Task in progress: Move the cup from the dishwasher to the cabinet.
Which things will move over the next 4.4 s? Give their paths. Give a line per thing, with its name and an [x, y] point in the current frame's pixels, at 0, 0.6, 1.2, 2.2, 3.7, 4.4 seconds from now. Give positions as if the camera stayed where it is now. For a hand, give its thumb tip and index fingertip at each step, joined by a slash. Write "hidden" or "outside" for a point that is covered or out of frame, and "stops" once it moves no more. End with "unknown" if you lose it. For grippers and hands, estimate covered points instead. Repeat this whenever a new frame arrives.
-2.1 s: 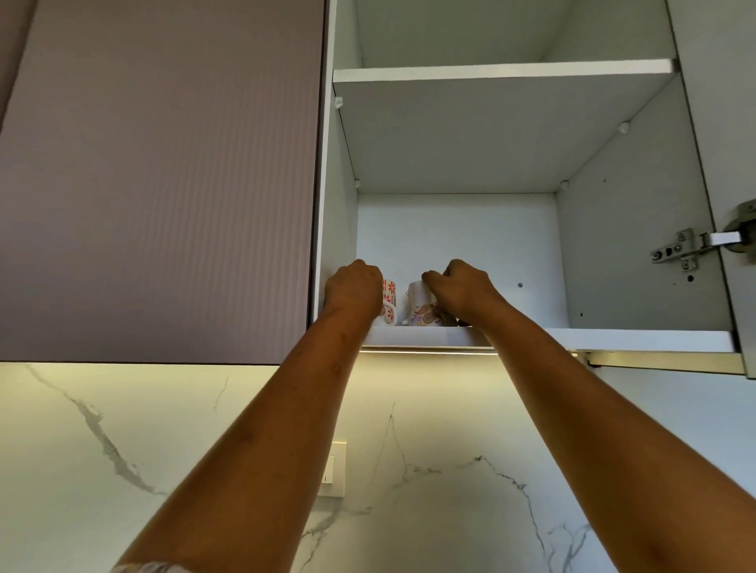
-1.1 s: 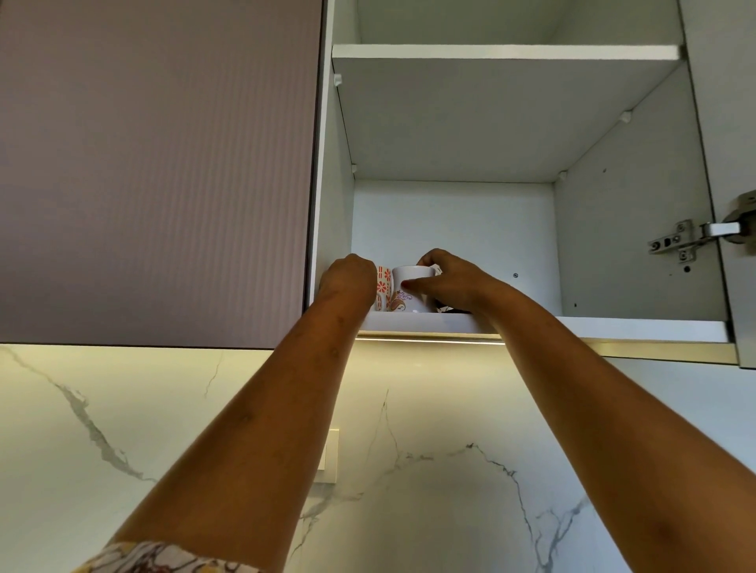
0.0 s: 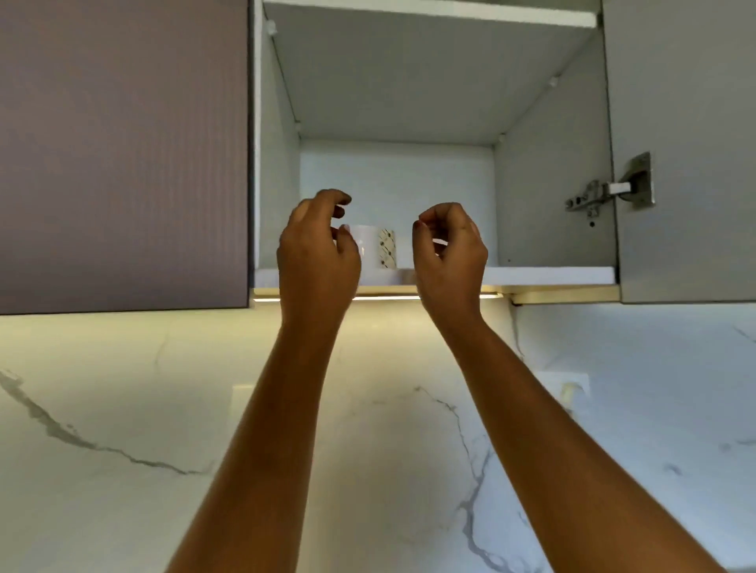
small white cup with blue flower: hidden hidden hidden hidden outside [414, 248]
left hand: [338, 220]/[340, 191] outside unknown
right hand: [425, 224]/[421, 222] outside unknown

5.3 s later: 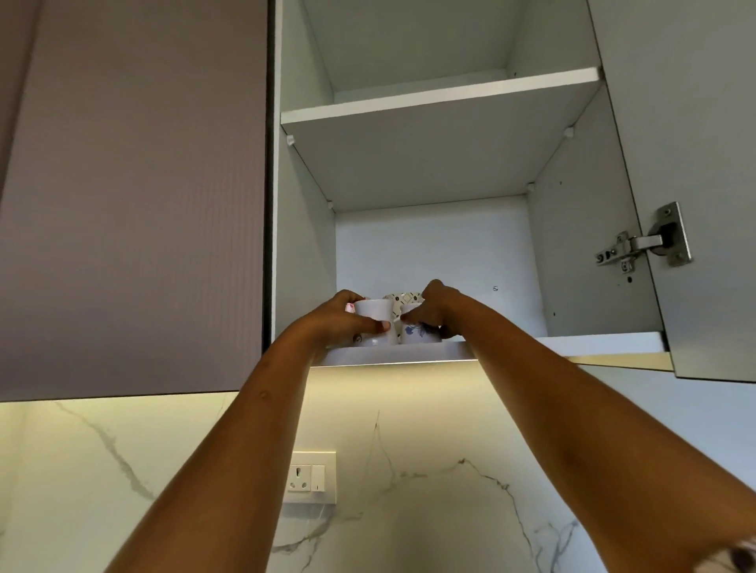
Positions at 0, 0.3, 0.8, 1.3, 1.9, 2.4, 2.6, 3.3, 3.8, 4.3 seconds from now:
small white cup with blue flower: [419, 327] [412, 325] [402, 324] stops
left hand: [389, 327]/[370, 305] [382, 335]/[365, 305] [373, 335]/[359, 302] [371, 346]/[356, 293] [372, 344]/[351, 295] [371, 335]/[361, 308] [365, 334]/[355, 307] [399, 396]/[380, 359] outside unknown
right hand: [392, 324]/[417, 309] [396, 319]/[411, 305] [393, 331]/[400, 299] [402, 330]/[398, 299] [402, 337]/[390, 301] [401, 326]/[382, 297] [398, 328]/[378, 299] [447, 375]/[433, 343] outside unknown

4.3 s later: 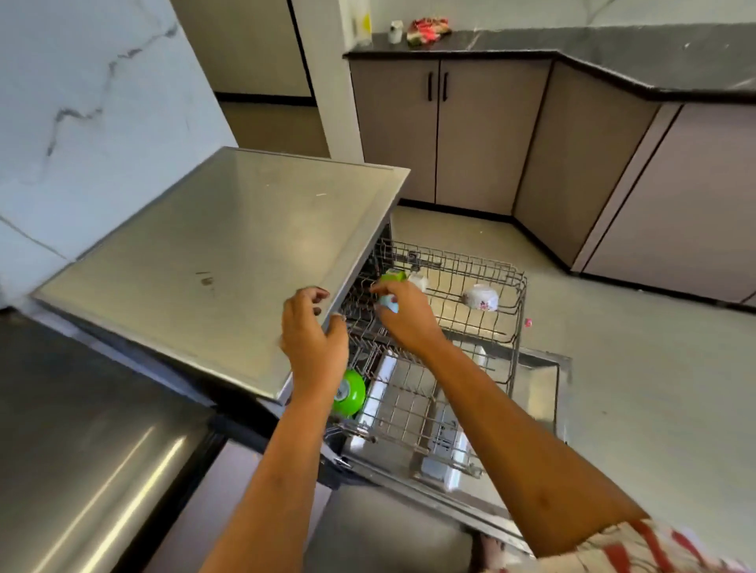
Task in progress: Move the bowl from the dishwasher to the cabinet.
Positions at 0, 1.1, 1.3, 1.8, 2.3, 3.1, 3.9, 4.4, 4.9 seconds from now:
light blue bowl: [387, 304] [402, 298] [401, 301] [406, 291] [385, 325] hidden hidden hidden hidden
white bowl with red flowers: [481, 298] [480, 293] [479, 294] [457, 291] [431, 284] hidden hidden hidden hidden
left hand: [333, 317]/[324, 294] [416, 304]/[393, 285] [414, 309]/[388, 285] [422, 295]/[389, 282] [420, 325]/[356, 313] unknown
right hand: [381, 307]/[371, 290] [460, 289]/[485, 296] [460, 294]/[494, 295] [439, 287]/[469, 294] [417, 287]/[429, 295] unknown

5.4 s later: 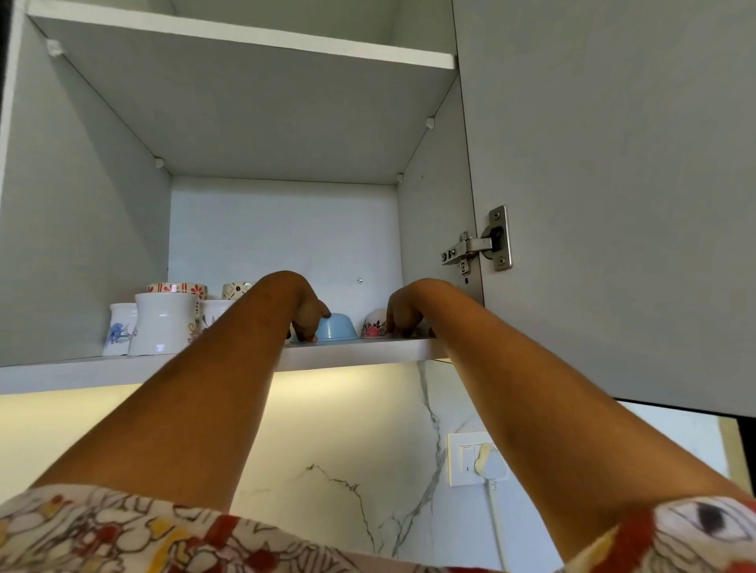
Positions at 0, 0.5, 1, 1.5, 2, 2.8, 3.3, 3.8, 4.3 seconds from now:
left hand: [314, 333]/[326, 307] [335, 280]/[350, 275] outside unknown
right hand: [405, 333]/[396, 332] [386, 314]/[380, 308] outside unknown

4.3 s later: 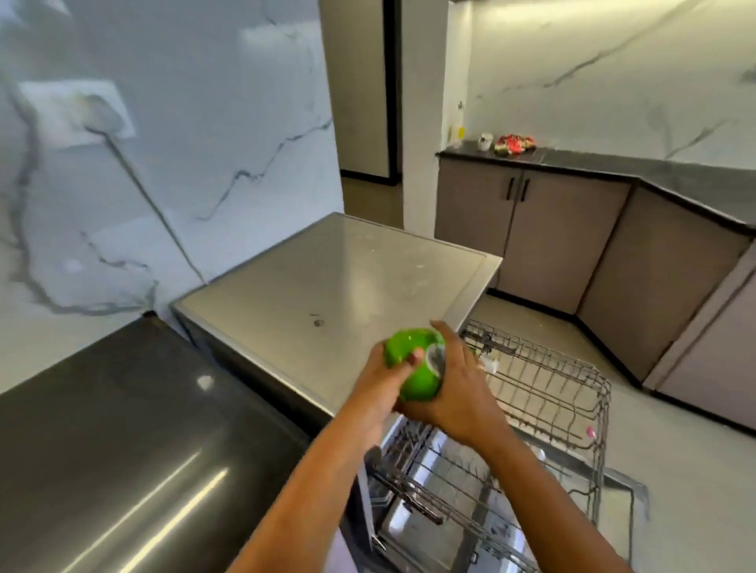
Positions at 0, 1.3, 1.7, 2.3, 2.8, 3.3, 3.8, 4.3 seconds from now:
round green bowl: [416, 363] hidden outside outside outside outside outside hidden

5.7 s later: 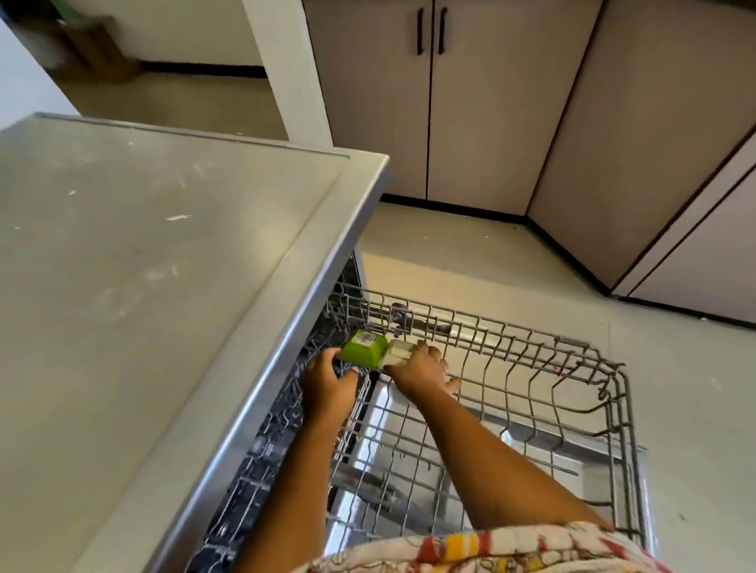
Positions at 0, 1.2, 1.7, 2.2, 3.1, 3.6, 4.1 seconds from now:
small green square bowl: [364, 348] [374, 344] [383, 346] [386, 400] hidden hidden hidden
small cream square bowl: [398, 354] [407, 369] [416, 369] [445, 418] hidden hidden hidden
left hand: [351, 369]/[341, 348] [379, 349]/[354, 349] [390, 362]/[360, 349] [414, 406]/[376, 399] unknown
right hand: [384, 367]/[414, 351] [384, 370]/[424, 358] [396, 376]/[429, 349] [415, 419]/[447, 398] unknown

